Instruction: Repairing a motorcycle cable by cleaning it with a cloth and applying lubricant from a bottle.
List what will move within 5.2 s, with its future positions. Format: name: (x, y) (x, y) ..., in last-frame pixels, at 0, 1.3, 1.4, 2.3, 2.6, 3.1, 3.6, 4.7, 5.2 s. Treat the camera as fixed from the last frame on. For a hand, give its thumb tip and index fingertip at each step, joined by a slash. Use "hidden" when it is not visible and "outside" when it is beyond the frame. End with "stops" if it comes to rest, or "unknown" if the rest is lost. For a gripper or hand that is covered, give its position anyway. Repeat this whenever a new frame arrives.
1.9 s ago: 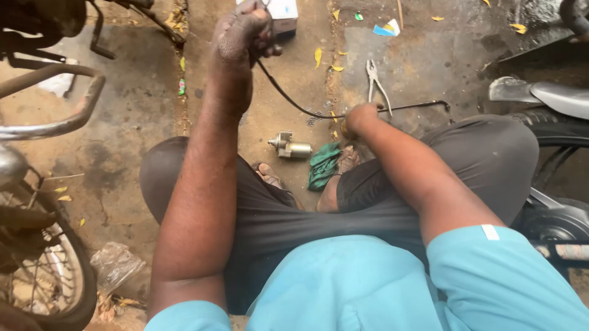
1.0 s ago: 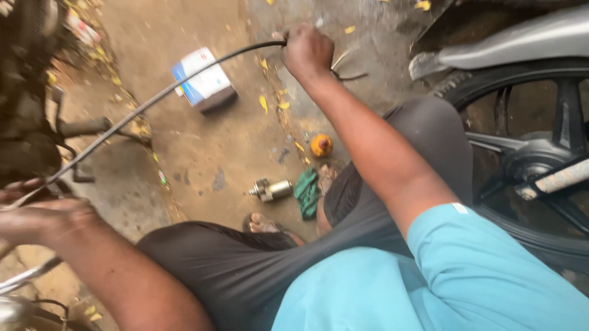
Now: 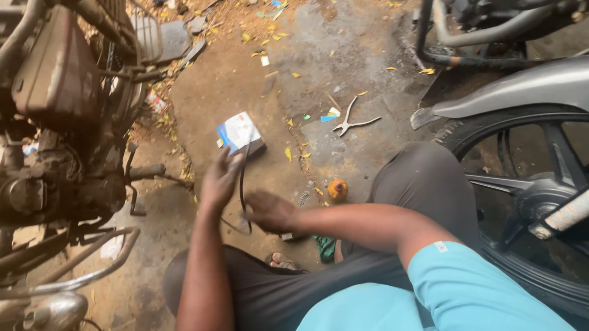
black control cable: (242, 188) (192, 235) (282, 154) (271, 160) (260, 154) (233, 220) (230, 223) (245, 223) (261, 215)
green cloth: (325, 247) (325, 247) (325, 247) (325, 247) (325, 247) (311, 233) (271, 234) (254, 149) (308, 127)
left hand: (240, 158)/(229, 146) (288, 175)/(281, 167) (285, 170)/(279, 161) (269, 164)/(273, 168) (251, 157)/(259, 164) (193, 150)/(205, 166) (201, 137)/(202, 139) (231, 156)/(234, 159) (247, 155)/(253, 163)
right hand: (255, 220)/(243, 215) (292, 174)/(287, 168) (295, 159)/(290, 153) (277, 167)/(276, 155) (270, 161)/(266, 137) (312, 238)/(310, 231) (269, 210)/(266, 211) (259, 142)/(261, 118) (339, 92)/(343, 92)

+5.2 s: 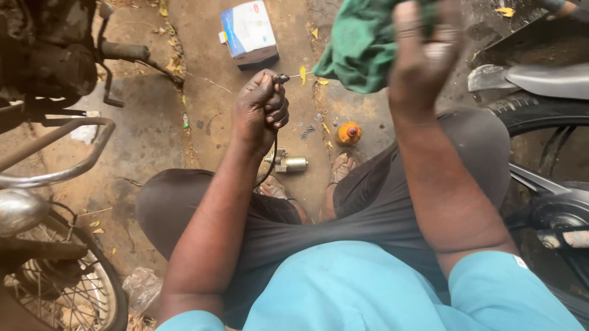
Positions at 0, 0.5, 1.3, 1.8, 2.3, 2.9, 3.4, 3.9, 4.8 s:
black control cable: (275, 150) (272, 150) (272, 136) (295, 73) (300, 82) (269, 141) (275, 137) (277, 145) (290, 145)
green cloth: (361, 48) (331, 45) (292, 96) stops
orange lubricant bottle with red nozzle: (348, 134) (348, 134) (348, 134) (348, 134) (348, 134) (348, 134) (321, 101) (298, 72) (314, 72)
left hand: (269, 75)/(275, 87) (256, 70)/(267, 83) (284, 75)/(294, 83) (285, 70)/(310, 92) (304, 89)/(308, 90) (289, 69)/(304, 79) (269, 62)/(273, 78) (263, 67)/(266, 80) (282, 72)/(278, 86)
right hand: (407, 8)/(409, 10) (313, 71)/(328, 18) (306, 73)/(304, 58) (302, 64)/(302, 55) (305, 77)/(302, 65) (304, 52)/(302, 48) (336, 140)/(338, 134) (328, 39)/(309, 68) (361, 38)/(344, 40)

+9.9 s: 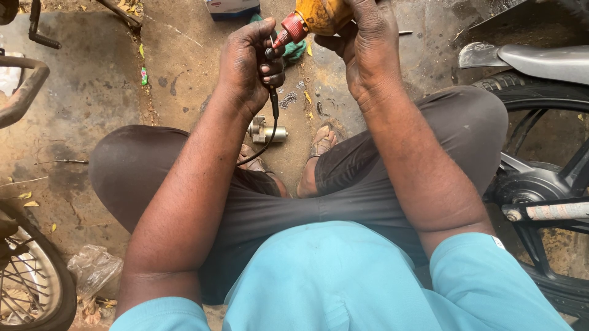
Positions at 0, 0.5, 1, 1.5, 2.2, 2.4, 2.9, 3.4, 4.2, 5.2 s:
black control cable: (275, 112) (276, 113) (275, 114) (276, 114) (270, 107) (264, 101) (266, 98) (270, 90) (275, 107) (281, 113)
orange lubricant bottle with red nozzle: (319, 15) (318, 17) (320, 18) (317, 20) (328, 17) (334, 17) (334, 18) (336, 15) (332, 11) (330, 10)
left hand: (267, 21)/(266, 41) (268, 21)/(266, 42) (268, 22)/(266, 43) (267, 23)/(265, 43) (269, 18)/(256, 40) (244, 0)/(235, 28) (265, 14)/(259, 21) (275, 41)/(273, 16) (277, 35)/(287, 42) (302, 46)/(309, 59)

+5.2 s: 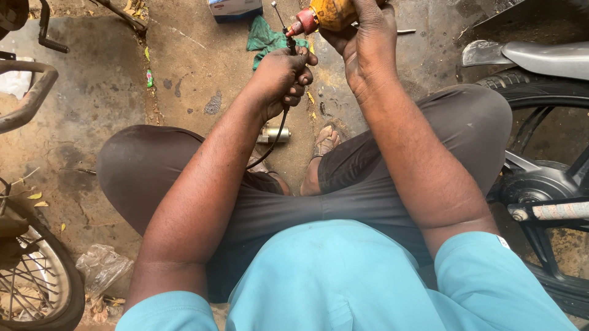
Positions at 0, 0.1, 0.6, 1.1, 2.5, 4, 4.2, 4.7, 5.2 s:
black control cable: (284, 115) (284, 115) (283, 116) (283, 116) (283, 116) (274, 107) stops
orange lubricant bottle with red nozzle: (331, 12) (331, 11) (331, 11) (329, 11) (329, 10) (324, 63) (330, 94) (351, 101) (351, 101)
left hand: (304, 49)/(311, 62) (305, 49)/(311, 62) (305, 54)/(311, 63) (305, 55)/(310, 62) (305, 51)/(311, 62) (282, 31)/(277, 41) (288, 33)/(285, 35) (290, 39)/(295, 46) (294, 51)/(302, 53)
right hand: outside outside outside outside outside (318, 62)/(353, 52) (332, 97)/(341, 83) (303, 15)/outside (284, 17)/(287, 11)

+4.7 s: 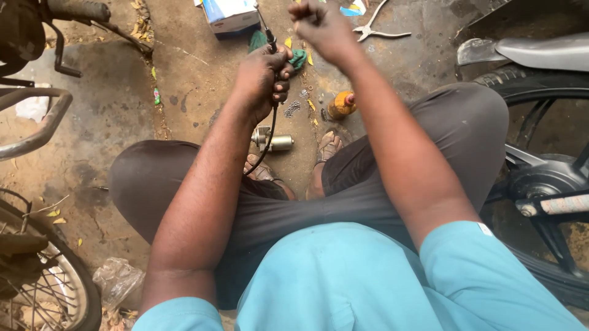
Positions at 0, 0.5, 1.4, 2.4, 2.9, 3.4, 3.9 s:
black control cable: (274, 115) (272, 118) (277, 34) (268, 23) (249, 18) (260, 20) (276, 31)
left hand: (282, 50)/(287, 56) (287, 61)/(295, 63) (275, 42)/(284, 44) (264, 30)/(270, 25) (245, 25)/(250, 20) (257, 28)/(264, 22) (273, 36)/(284, 38)
right hand: (295, 27)/(290, 13) (275, 30)/(277, 25) (287, 10)/(288, 17) (287, 11)/(287, 10) (280, 23)/(282, 22) (292, 7)/(288, 10) (293, 6)/(288, 8)

